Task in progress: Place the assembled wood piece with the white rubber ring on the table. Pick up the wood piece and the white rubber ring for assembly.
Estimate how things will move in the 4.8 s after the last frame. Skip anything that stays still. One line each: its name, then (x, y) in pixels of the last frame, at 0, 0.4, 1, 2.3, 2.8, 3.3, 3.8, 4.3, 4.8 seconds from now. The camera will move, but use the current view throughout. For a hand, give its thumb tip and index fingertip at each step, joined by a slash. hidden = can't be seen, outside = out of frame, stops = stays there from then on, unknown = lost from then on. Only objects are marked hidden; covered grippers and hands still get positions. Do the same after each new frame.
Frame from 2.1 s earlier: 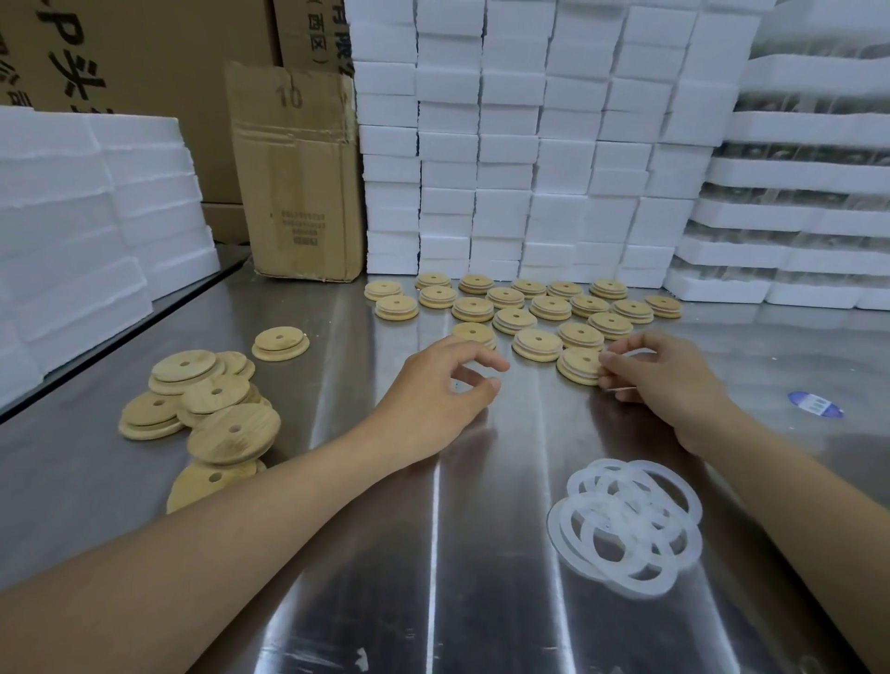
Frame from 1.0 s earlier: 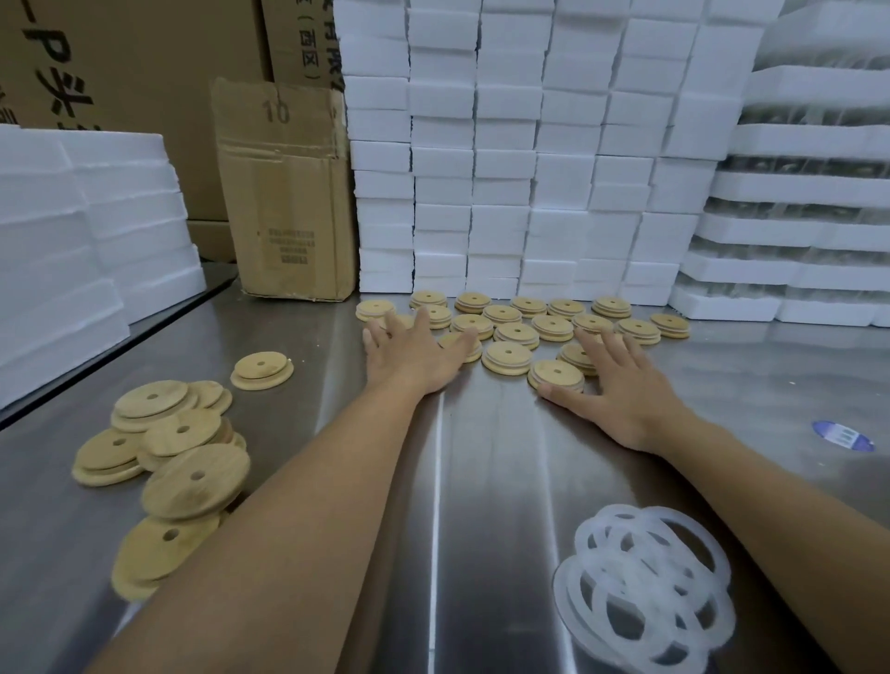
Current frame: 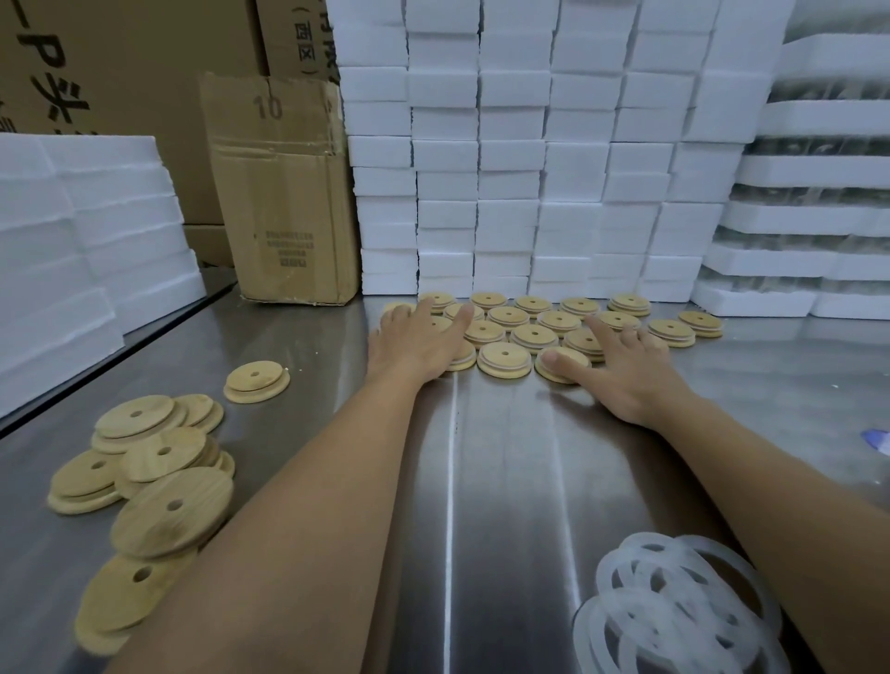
round wooden lid: (172, 511) (172, 511) (172, 511) (389, 480) (405, 477) (405, 477) (415, 473) (419, 477) (502, 452)
white rubber ring: hidden hidden hidden hidden hidden hidden hidden (642, 570) (635, 536)
round wooden lid: (135, 595) (135, 595) (135, 595) (287, 569) (270, 613) stops
round wooden lid: (86, 481) (86, 481) (86, 481) (86, 481) (100, 472) (252, 481) (248, 482) (243, 483) (237, 485)
round wooden lid: (136, 420) (136, 420) (136, 420) (136, 420) (172, 422) (208, 424) (254, 427) stops
round wooden lid: (256, 381) (256, 381) (256, 381) (256, 381) (256, 381) (318, 376) (309, 387) stops
round wooden lid: (199, 413) (199, 413) (199, 413) (299, 400) (353, 413) stops
round wooden lid: hidden hidden hidden (251, 443) (274, 446) (337, 443) (335, 447) (332, 452) (328, 459)
left hand: (468, 306)/(435, 302) (433, 299)/(441, 300) (540, 481)/(560, 449) (447, 433)/(438, 404) (179, 363)/(208, 371) (352, 381)/(338, 365) (447, 523)/(441, 451) (438, 532)/(443, 452) (572, 482)/(526, 416)
right hand: (551, 354)/(587, 313) (585, 338)/(608, 319) (643, 446)/(620, 461) (642, 441)/(621, 448) (645, 438)/(620, 445) (643, 442)/(621, 451) (650, 537)/(619, 498) (664, 573)/(634, 531) (648, 512)/(651, 502)

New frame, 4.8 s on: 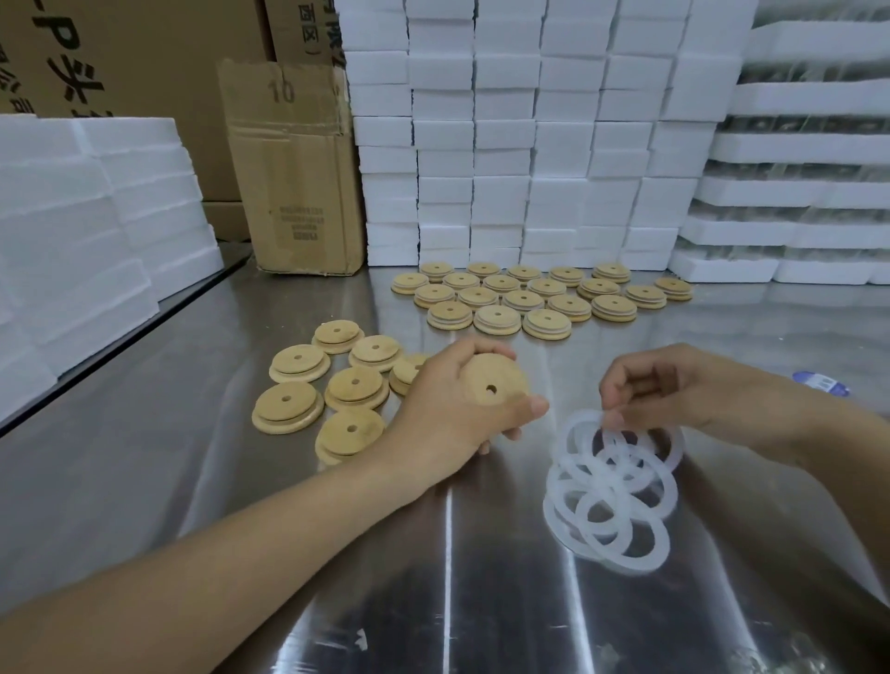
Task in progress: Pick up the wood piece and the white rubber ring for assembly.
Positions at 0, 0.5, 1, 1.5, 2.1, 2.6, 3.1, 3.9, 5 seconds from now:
round wooden lid: (494, 385) (486, 373) (513, 373) (510, 362) (518, 397) (512, 386) (510, 393) (506, 381) (507, 377)
white rubber ring: (595, 442) (566, 417) (535, 392) (524, 384) (526, 415) (514, 405) (510, 396) (507, 382) (506, 379)
left hand: (546, 401)/(513, 354) (502, 374)/(499, 337) (540, 391)/(538, 329) (493, 328)/(534, 321) (531, 378)/(532, 356) (511, 384)/(532, 351) (512, 374)/(533, 359) (505, 363)/(508, 352) (492, 355)/(491, 360)
right hand: (605, 423)/(608, 417) (588, 365)/(590, 352) (545, 376)/(547, 354) (539, 371)/(545, 358) (536, 380)/(543, 381) (534, 382)/(542, 381) (526, 385)/(535, 374) (518, 366)/(529, 369) (524, 357)/(531, 366)

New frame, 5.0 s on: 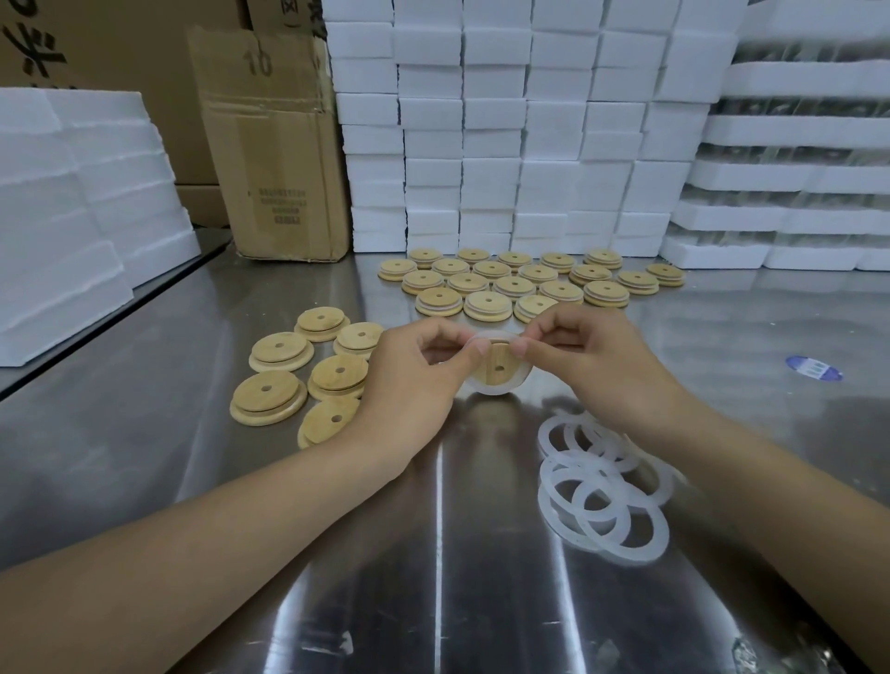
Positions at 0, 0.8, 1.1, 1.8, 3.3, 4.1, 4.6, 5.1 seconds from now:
round wooden lid: (498, 364) (503, 364) (503, 363) (504, 361) (525, 348) (522, 338) (519, 328) (522, 328)
white rubber ring: (498, 366) (502, 362) (503, 363) (504, 364) (525, 345) (521, 339) stops
left hand: (483, 341)/(482, 346) (480, 344)/(484, 345) (480, 345)/(482, 347) (482, 347)/(479, 350) (493, 349)/(485, 363) (500, 359)/(491, 373) (501, 356)/(499, 374) (508, 381)/(494, 390)
right hand: (516, 342)/(523, 352) (529, 349)/(536, 355) (530, 352)/(538, 361) (530, 378)/(540, 382) (523, 336)/(513, 336) (521, 332)/(514, 333) (517, 325)/(510, 319) (526, 316)/(514, 311)

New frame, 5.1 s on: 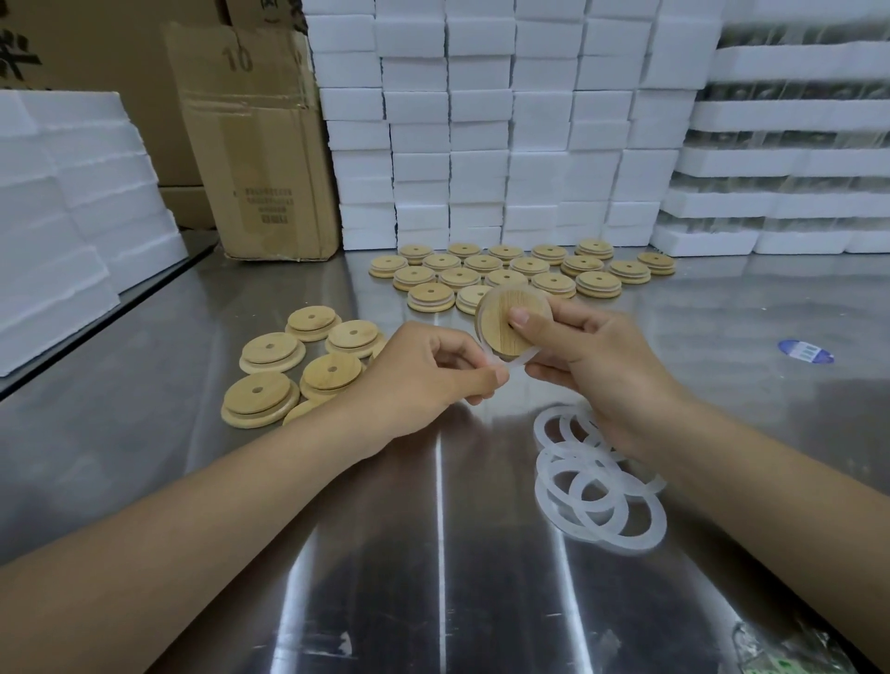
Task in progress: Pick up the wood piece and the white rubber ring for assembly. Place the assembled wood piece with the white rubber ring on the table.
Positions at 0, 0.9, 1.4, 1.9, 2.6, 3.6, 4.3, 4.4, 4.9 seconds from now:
round wooden lid: (513, 321) (523, 316) (513, 323) (503, 351) (482, 323) (533, 295) (578, 323) stops
white rubber ring: (512, 325) (522, 322) (513, 323) (503, 351) (482, 324) (533, 295) (578, 324) stops
left hand: (502, 375)/(488, 384) (499, 359)/(495, 364) (486, 346)/(479, 350) (475, 325)/(480, 333) (471, 322)/(463, 288) (488, 362)/(472, 290) (479, 357)/(494, 355) (478, 356)/(493, 354) (405, 351)/(397, 324)
right hand: (517, 309)/(505, 304) (513, 310)/(522, 315) (497, 321)/(505, 312) (473, 380)/(476, 305) (502, 348)/(491, 289) (533, 308)/(542, 268) (576, 321)/(598, 301) (582, 319)/(595, 297) (582, 317)/(592, 314)

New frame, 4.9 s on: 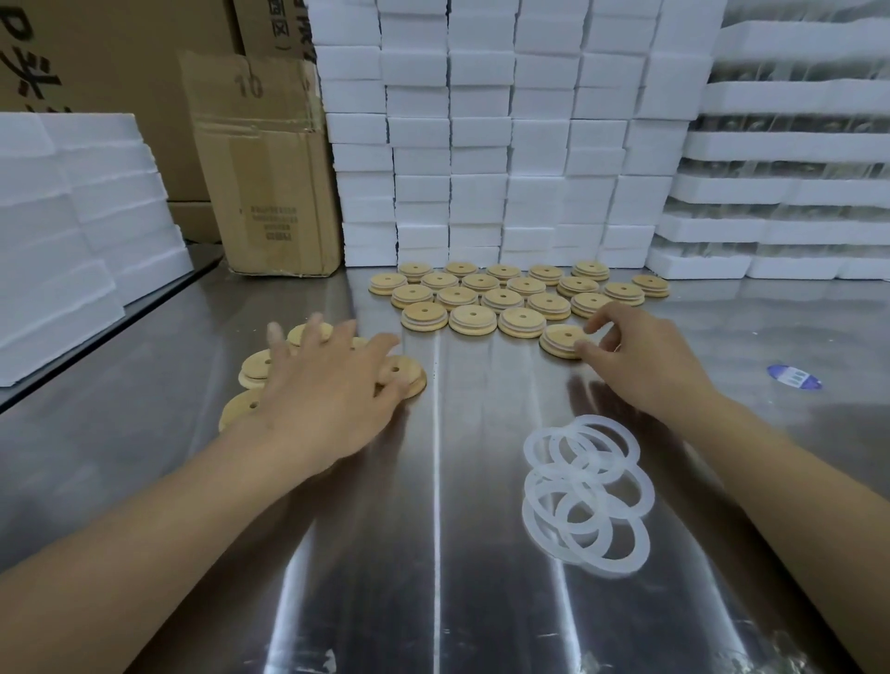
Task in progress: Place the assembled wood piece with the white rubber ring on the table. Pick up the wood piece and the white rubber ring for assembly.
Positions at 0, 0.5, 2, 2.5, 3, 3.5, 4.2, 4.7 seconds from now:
round wooden lid: (400, 375) (413, 376) (472, 385) (477, 385) (477, 385) (476, 383) (481, 382) (477, 388)
white rubber ring: hidden (560, 451) (477, 391) (479, 386) (479, 382) (475, 381) (479, 385) (474, 390)
left hand: (400, 369)/(394, 342) (431, 383)/(398, 364) (466, 380)/(492, 356) (460, 362)/(490, 359) (473, 369)/(489, 361) stops
right hand: (575, 339)/(585, 336) (565, 449)/(549, 430) (498, 373)/(505, 372) (498, 366)/(506, 369) (508, 362)/(515, 365) (508, 366)/(517, 374) (513, 375)/(519, 382) (492, 380)/(509, 377)

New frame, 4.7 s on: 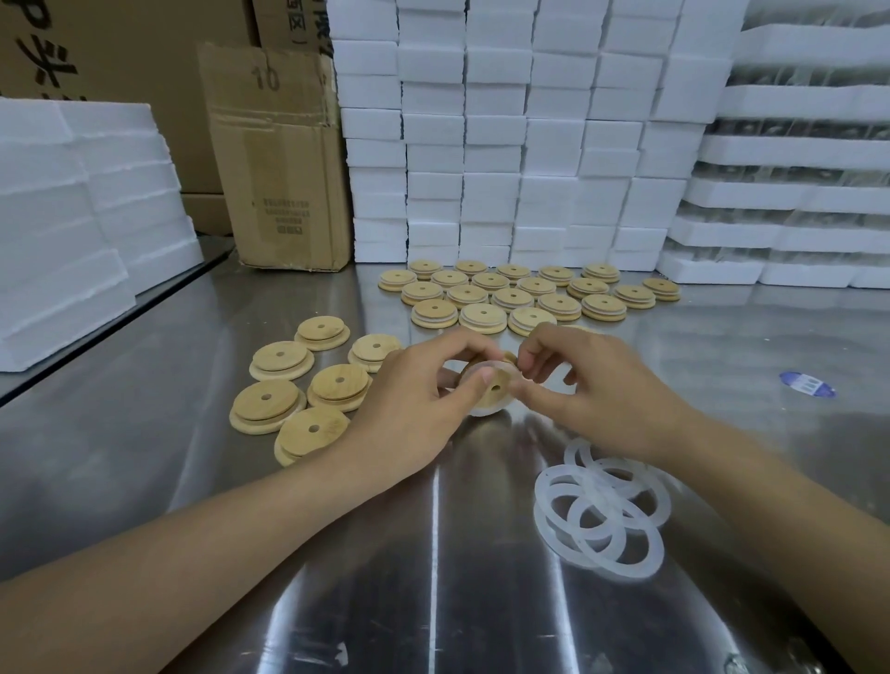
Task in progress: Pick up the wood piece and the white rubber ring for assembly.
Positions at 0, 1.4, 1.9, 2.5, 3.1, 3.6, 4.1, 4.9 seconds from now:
round wooden lid: (489, 386) (495, 385) (488, 379) (487, 378) (502, 368) (510, 377) (501, 372) (485, 359)
white rubber ring: (487, 388) (494, 389) (490, 380) (488, 379) (502, 368) (510, 377) (503, 373) (486, 362)
left hand: (485, 370)/(501, 364) (485, 365)/(494, 363) (477, 358)/(479, 356) (474, 357)/(478, 354) (490, 375)/(484, 317) (504, 398)/(504, 329) (496, 392)/(495, 327) (489, 382)/(483, 318)
right hand: (505, 379)/(522, 376) (523, 382)/(529, 383) (517, 386)/(523, 387) (506, 403)/(517, 410) (527, 363)/(532, 369) (539, 355)/(534, 358) (536, 363)/(530, 383) (519, 367)/(520, 380)

